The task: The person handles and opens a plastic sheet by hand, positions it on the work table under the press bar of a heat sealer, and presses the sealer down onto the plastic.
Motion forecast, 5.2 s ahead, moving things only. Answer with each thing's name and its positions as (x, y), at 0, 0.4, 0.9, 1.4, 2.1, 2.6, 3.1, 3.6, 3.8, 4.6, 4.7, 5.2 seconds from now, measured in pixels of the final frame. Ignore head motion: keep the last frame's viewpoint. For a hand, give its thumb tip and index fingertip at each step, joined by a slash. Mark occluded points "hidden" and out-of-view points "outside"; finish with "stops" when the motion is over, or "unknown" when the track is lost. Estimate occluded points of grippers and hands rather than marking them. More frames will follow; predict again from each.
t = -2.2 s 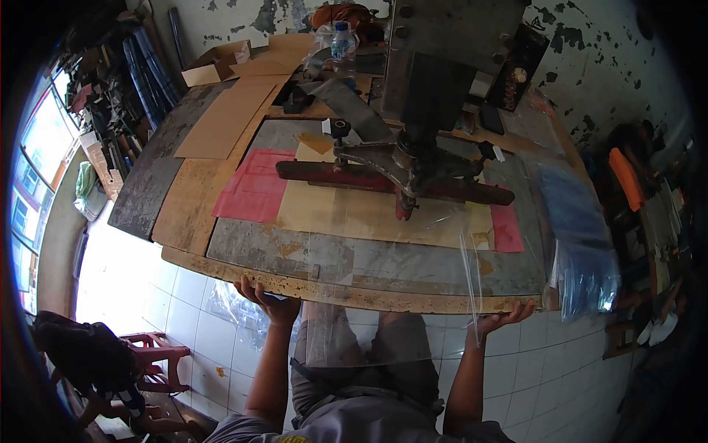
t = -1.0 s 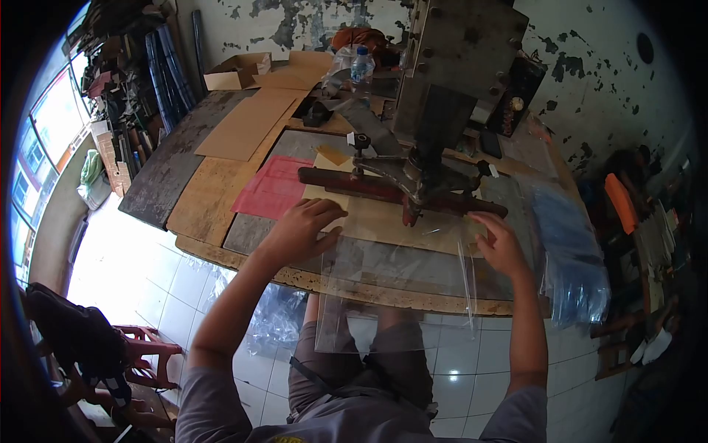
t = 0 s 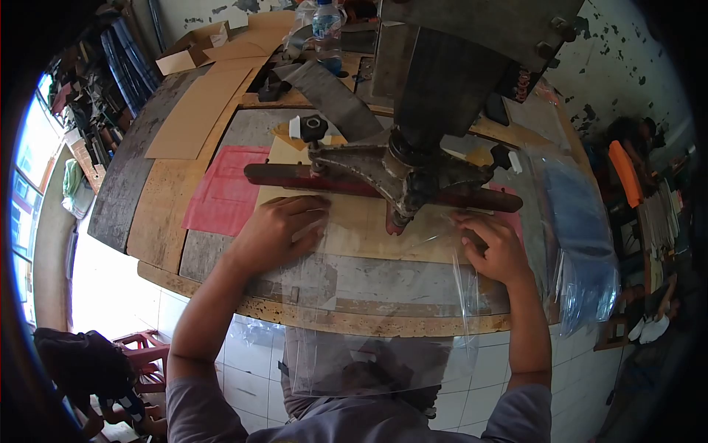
clear plastic sheet: (382, 297) (385, 298) (380, 298) (382, 298) (388, 314) (381, 311) (393, 307) (394, 308) (395, 308) (392, 312) stops
left hand: (315, 233)/(322, 218) (311, 230)/(319, 220) (307, 218)/(304, 210) (311, 222)/(308, 202) (316, 251)/(313, 243) (299, 254)/(299, 236) (306, 247)/(308, 212) (307, 249)/(308, 218) (307, 250)/(312, 223) (308, 254)/(329, 223) (308, 254)/(329, 221) (307, 243)/(305, 216)
right hand: (467, 240)/(465, 229) (470, 238)/(462, 225) (474, 231)/(465, 225) (486, 231)/(481, 228) (479, 241)/(481, 224) (484, 274)/(480, 245) (494, 262)/(500, 236) (496, 247)/(512, 235) (496, 245)/(508, 230) (494, 245)/(491, 235) (493, 245)/(491, 235) (495, 238)/(495, 231)

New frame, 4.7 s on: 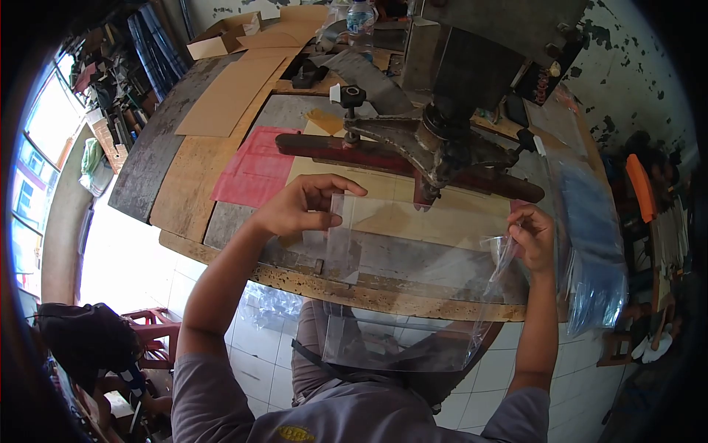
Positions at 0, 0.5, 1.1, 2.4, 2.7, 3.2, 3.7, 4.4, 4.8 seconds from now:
clear plastic sheet: (413, 288) (410, 284) (410, 284) (416, 291) (424, 318) (408, 350) (393, 354) (378, 360) (371, 364)
left hand: (338, 222)/(360, 193) (338, 212)/(338, 186) (338, 215)/(341, 184) (341, 213)/(343, 185) (374, 276)/(381, 245) (402, 363)/(402, 350) (405, 360)/(431, 359) (391, 403)/(403, 403) (391, 398)/(427, 361)
right hand: (512, 230)/(510, 221) (513, 224)/(514, 217) (513, 224)/(513, 217) (518, 229)/(516, 216) (511, 249)/(512, 239) (469, 311)/(481, 304) (459, 330)/(469, 324) (446, 348)/(445, 332) (451, 342)/(455, 331)

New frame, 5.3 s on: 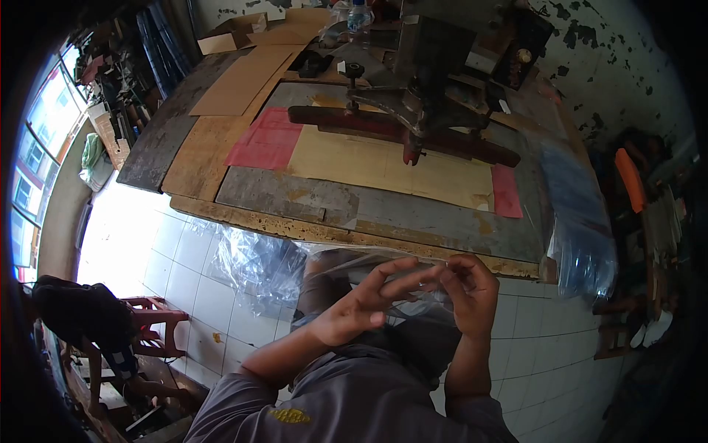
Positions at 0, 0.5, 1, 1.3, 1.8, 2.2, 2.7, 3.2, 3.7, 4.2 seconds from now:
clear plastic sheet: (378, 286) (382, 284) (377, 284) (377, 293) (378, 293) (374, 298) (383, 300) (410, 273) stops
left hand: (389, 319)/(418, 260) (407, 305)/(408, 296) (411, 297)/(412, 283) (411, 294)/(410, 282) (416, 292)/(413, 284) (419, 294)/(412, 283) (406, 284)/(401, 260) (349, 225)/(351, 216) (351, 214)/(349, 191) (350, 211)/(348, 203)
right hand: (442, 274)/(447, 263) (439, 266)/(447, 249) (412, 306)/(419, 268) (410, 307)/(423, 274) (415, 304)/(428, 279) (422, 300)/(430, 282) (439, 275)/(443, 268) (511, 231)/(506, 225) (498, 226)/(494, 224) (496, 228)/(494, 224)

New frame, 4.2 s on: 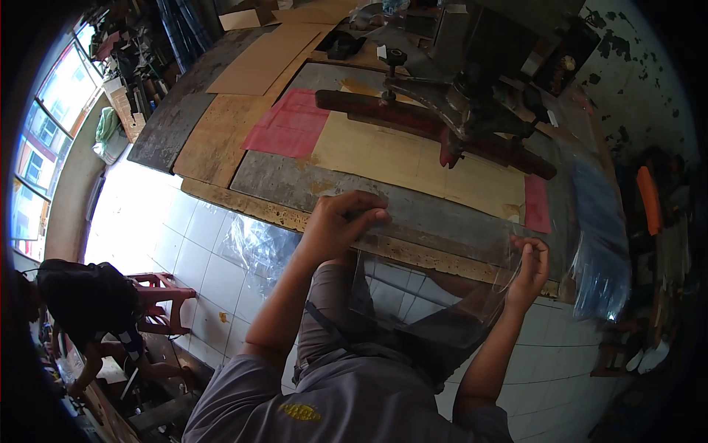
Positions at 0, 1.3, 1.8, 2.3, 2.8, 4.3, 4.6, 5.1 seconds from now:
clear plastic sheet: (431, 282) (434, 278) (424, 281) (423, 283) (413, 280) (430, 280) stops
left hand: (379, 213)/(377, 204) (386, 222)/(379, 212) (373, 207)/(379, 194) (371, 206)/(380, 194) (366, 201)/(374, 192) (359, 199)/(365, 185) stops
right hand: (527, 245)/(525, 240) (523, 249)/(528, 244) (508, 250)/(513, 238) (508, 254)/(512, 244) (504, 263)/(509, 251) (527, 246)/(529, 242) stops

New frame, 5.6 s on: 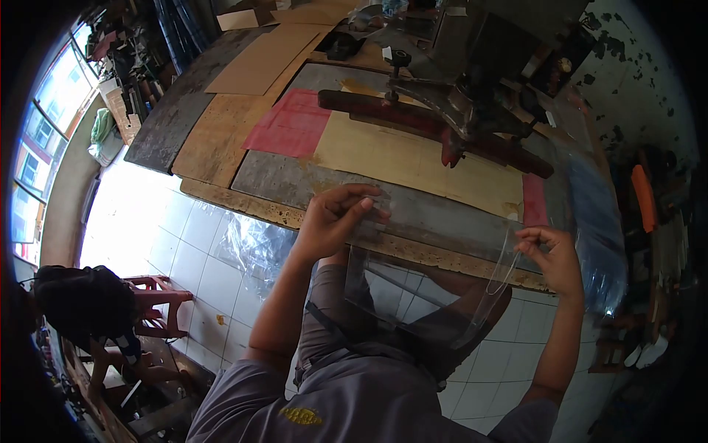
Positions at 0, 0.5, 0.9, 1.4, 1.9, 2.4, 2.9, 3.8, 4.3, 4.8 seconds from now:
clear plastic sheet: (429, 275) (426, 270) (425, 270) (413, 259) (414, 256) (428, 277) (427, 223) (427, 234) stops
left hand: (367, 202)/(374, 192) (365, 197)/(372, 190) (366, 200)/(372, 193) (346, 230)/(349, 229) (346, 234)/(349, 234) (355, 193)/(354, 191) (374, 144)/(370, 139) (374, 147)/(378, 140) stops
right hand: (521, 245)/(519, 241) (523, 244)/(520, 243) (518, 245)/(517, 243) (494, 274)/(498, 268) (492, 276)/(499, 268) (538, 242)/(537, 239) (497, 179)/(500, 178) (502, 186)/(498, 177) (506, 182)/(503, 172) (506, 181)/(502, 170)

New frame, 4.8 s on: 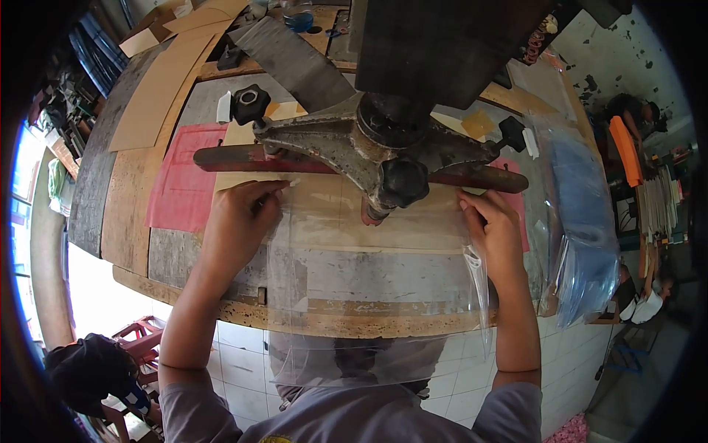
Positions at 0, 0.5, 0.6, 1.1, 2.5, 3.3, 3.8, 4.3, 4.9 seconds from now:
left hand: (271, 199)/(279, 184) (269, 199)/(278, 183) (268, 199)/(277, 183) (268, 197)/(278, 180) (242, 269)/(243, 246) (248, 316)/(223, 299) (257, 317)/(215, 317) (202, 330)/(191, 309) (186, 292)/(179, 260)
right hand: (468, 208)/(462, 193) (465, 204)/(461, 190) (465, 205)/(461, 191) (465, 206)/(461, 190) (488, 252)/(486, 235) (487, 339)/(505, 307) (490, 327)/(501, 302) (517, 322)/(567, 299) (478, 342)/(514, 314)

